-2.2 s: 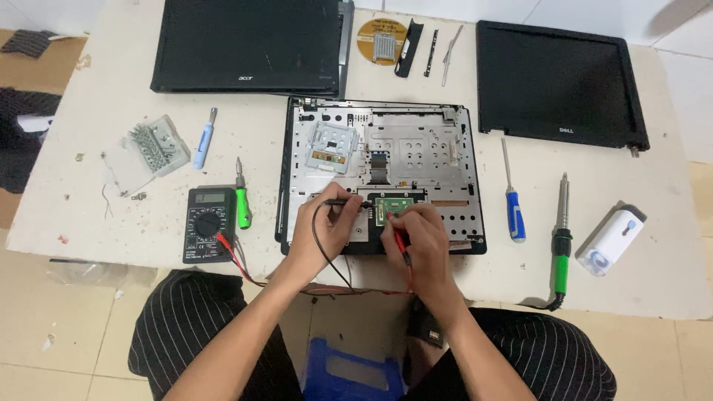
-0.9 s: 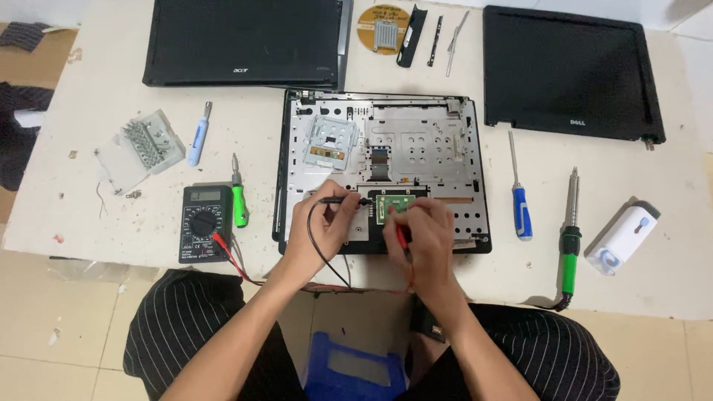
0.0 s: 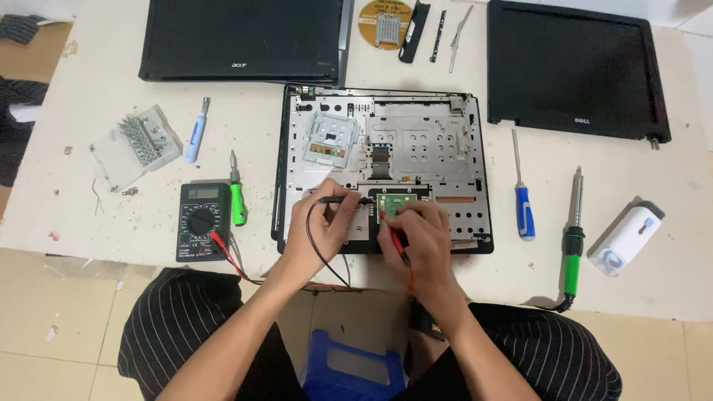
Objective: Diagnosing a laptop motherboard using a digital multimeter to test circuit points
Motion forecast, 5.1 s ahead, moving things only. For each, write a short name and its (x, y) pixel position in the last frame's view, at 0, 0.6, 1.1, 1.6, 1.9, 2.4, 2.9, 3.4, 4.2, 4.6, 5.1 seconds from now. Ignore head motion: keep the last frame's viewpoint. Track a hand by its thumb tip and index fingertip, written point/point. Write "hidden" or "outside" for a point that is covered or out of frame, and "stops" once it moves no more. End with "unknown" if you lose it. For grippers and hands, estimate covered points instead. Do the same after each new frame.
black multimeter probe: (343, 199) (334, 189) (334, 219) (346, 192) (347, 198) (345, 203) (350, 209) stops
red multimeter probe: (397, 239) (445, 220) (446, 228) (447, 234) (405, 235) (402, 241) (409, 241) stops
left hand: (353, 195)/(352, 204) (338, 181)/(341, 199) (338, 222)/(344, 219) (353, 185)/(357, 194) (360, 191)/(356, 204) (355, 194)/(357, 208) (359, 201)/(359, 211) stops
right hand: (388, 218)/(392, 226) (437, 198)/(438, 199) (556, 312)/(560, 309) (442, 234)/(437, 233) (391, 218)/(393, 217) (388, 225)/(392, 226) (394, 225)/(398, 226) (397, 226)/(400, 225) (396, 229)/(400, 230) stops

